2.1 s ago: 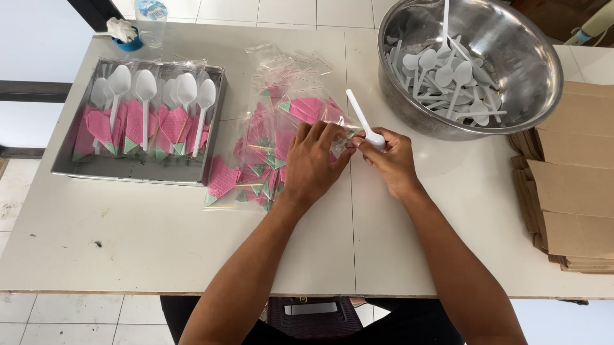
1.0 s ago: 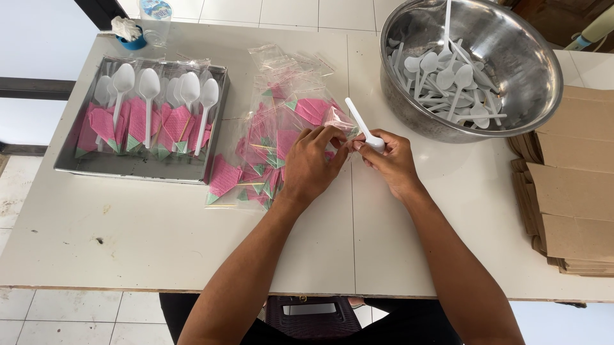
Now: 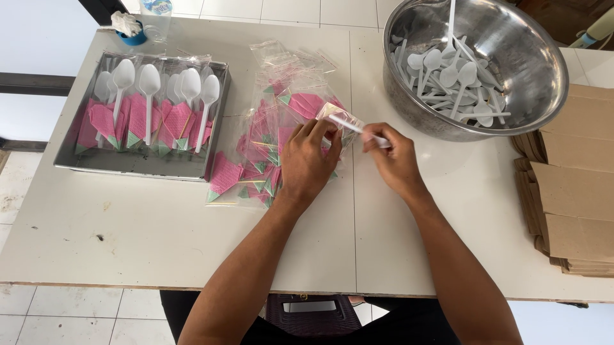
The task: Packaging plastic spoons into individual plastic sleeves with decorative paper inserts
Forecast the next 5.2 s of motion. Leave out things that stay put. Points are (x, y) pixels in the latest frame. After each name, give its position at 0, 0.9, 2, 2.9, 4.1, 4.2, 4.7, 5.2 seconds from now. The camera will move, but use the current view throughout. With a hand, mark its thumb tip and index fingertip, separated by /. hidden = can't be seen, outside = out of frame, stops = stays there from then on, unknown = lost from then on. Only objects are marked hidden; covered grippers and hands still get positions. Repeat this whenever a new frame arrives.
white plastic spoon: (359, 131) (355, 133) (329, 130) (333, 126) (255, 76) (205, 73) (130, 105) (124, 102)
clear sleeve with pink paper insert: (319, 113) (300, 111) (314, 114) (326, 117) (255, 78) (204, 77) (126, 109) (119, 107)
left hand: (336, 133)/(336, 134) (322, 128)/(320, 130) (335, 136)/(333, 138) (348, 139)/(347, 140) (230, 88)/(217, 80) (184, 94)/(172, 93) (127, 111)/(100, 93) (158, 109)/(136, 96)
right hand: (366, 137)/(361, 134) (365, 136)/(360, 128) (355, 144)/(360, 134) (355, 143)/(362, 124) (420, 112)/(387, 107) (412, 113)/(382, 111) (392, 122)/(369, 121) (379, 129)/(363, 128)

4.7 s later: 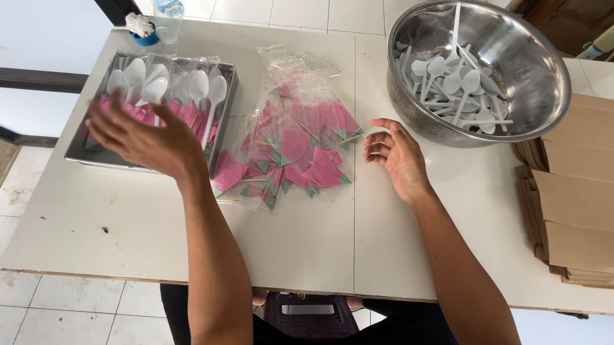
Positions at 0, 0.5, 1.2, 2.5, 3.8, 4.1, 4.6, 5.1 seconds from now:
white plastic spoon: (141, 102) (136, 98) (129, 93) stops
clear sleeve with pink paper insert: hidden hidden hidden (348, 137) (341, 183) (340, 161) (341, 134) (330, 118)
left hand: (138, 107)/(114, 88) (168, 106)/(148, 93) (176, 100)/(160, 81) (333, 117)/(325, 120) (355, 154)/(355, 150) (348, 164)/(349, 144) (331, 131)/(323, 107) (321, 111)/(283, 87)
right hand: (395, 125)/(372, 124) (382, 131)/(367, 130) (372, 137)/(362, 136) (360, 155)/(360, 143) (359, 148)/(357, 135) (375, 135)/(375, 135) (371, 142)/(365, 137) (354, 157)/(352, 124)

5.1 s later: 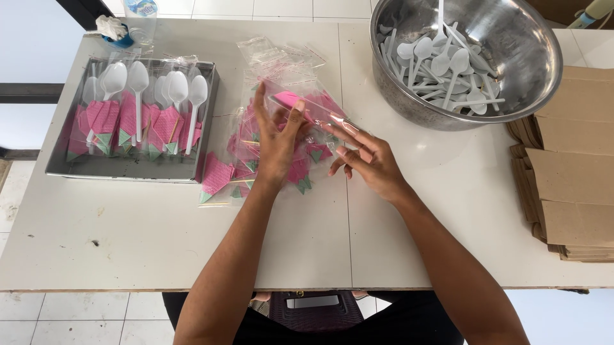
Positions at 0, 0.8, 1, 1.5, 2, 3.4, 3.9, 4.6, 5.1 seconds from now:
clear sleeve with pink paper insert: (312, 112) (306, 118) (301, 115) (285, 110) (292, 112) (295, 112) (293, 112) stops
white plastic spoon: hidden hidden hidden hidden hidden (477, 34) (430, 124) (389, 119) (378, 125)
left hand: (302, 106)/(262, 84) (303, 109)/(260, 81) (295, 106)/(252, 85) (273, 98)/(234, 88) (281, 103)/(249, 84) (285, 103)/(253, 84) (281, 99)/(247, 87) (277, 98)/(242, 87) (276, 99)/(241, 87)
right hand: (340, 151)/(335, 117) (324, 164)/(321, 126) (327, 162)/(322, 128) (375, 126)/(367, 129) (416, 84)/(413, 82) (474, 58)/(479, 50) (378, 126)/(370, 125) (388, 126)/(375, 120) (379, 128)/(377, 106)

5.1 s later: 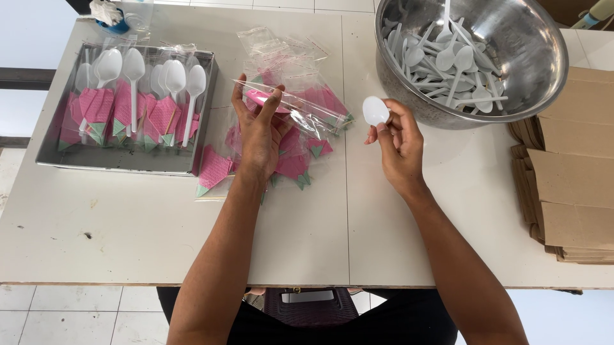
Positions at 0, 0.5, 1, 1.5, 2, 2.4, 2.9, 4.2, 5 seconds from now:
clear sleeve with pink paper insert: (289, 104) (288, 106) (283, 101) (303, 110) (298, 110) (301, 108) (303, 104) (313, 97) (312, 95)
white plastic spoon: (381, 123) (396, 140) (377, 123) (335, 122) (324, 119) (316, 114) (319, 111) (319, 101) (319, 101)
left hand: (278, 92)/(241, 79) (277, 92)/(241, 80) (268, 90)/(236, 82) (286, 94)/(254, 81) (289, 97)/(258, 84) (288, 95)/(257, 81) (286, 98)/(256, 82) (281, 99)/(270, 81) (287, 98)/(281, 94)
right hand: (382, 125)/(381, 103) (400, 118)/(393, 115) (409, 118)/(419, 114) (364, 136)/(371, 129) (352, 139)/(354, 133) (353, 138)/(347, 129) (355, 137)/(349, 123) (357, 132)/(355, 105) (367, 128)/(363, 103)

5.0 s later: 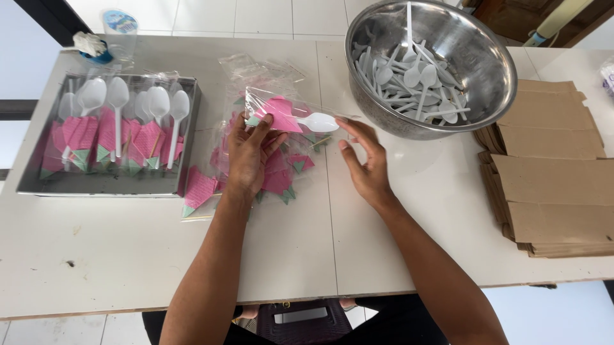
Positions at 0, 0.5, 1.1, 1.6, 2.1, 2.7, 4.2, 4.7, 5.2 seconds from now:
clear sleeve with pink paper insert: (291, 115) (311, 129) (301, 138) (108, 118) (120, 120) (124, 125) stops
white plastic spoon: (297, 120) (312, 132) (300, 141) (113, 114) (119, 120) stops
clear sleeve with pink paper insert: hidden hidden hidden (262, 142) (262, 142) (266, 138) (312, 142) (314, 141) (302, 133)
left hand: (268, 118)/(262, 115) (285, 130)/(279, 125) (270, 151)/(273, 136) (111, 133)/(50, 119) (150, 136)/(130, 128) (276, 137)/(253, 130) (276, 124)/(278, 117) (287, 131)/(271, 104) (271, 122)/(259, 99)
right hand: (343, 143)/(338, 120) (346, 142)/(363, 114) (371, 123)/(368, 118) (351, 136)/(343, 135) (346, 143)/(339, 141) (332, 164)/(322, 160) (354, 150)/(365, 156) (357, 142)/(354, 145) (351, 148)/(352, 118)

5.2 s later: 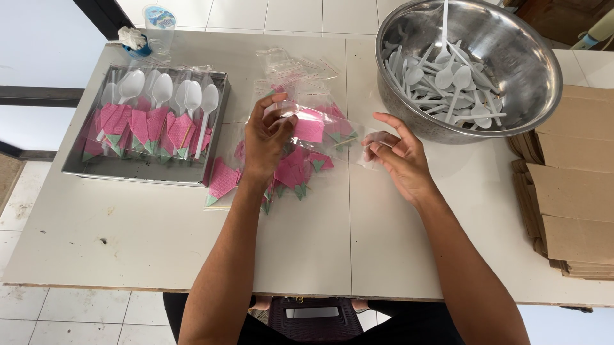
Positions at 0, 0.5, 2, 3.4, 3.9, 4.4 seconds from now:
clear sleeve with pink paper insert: (324, 130) (318, 138) (332, 123) (322, 118) (331, 127) (315, 147)
left hand: (294, 118)/(284, 94) (353, 159)/(344, 152) (332, 144)/(327, 142) (335, 149)/(335, 144) (321, 146)/(330, 125) (327, 165)/(338, 132)
right hand: (374, 148)/(376, 117) (360, 151)/(364, 129) (355, 147)/(341, 143) (348, 151)/(340, 144) (361, 149)/(348, 143) (345, 158)/(340, 163)

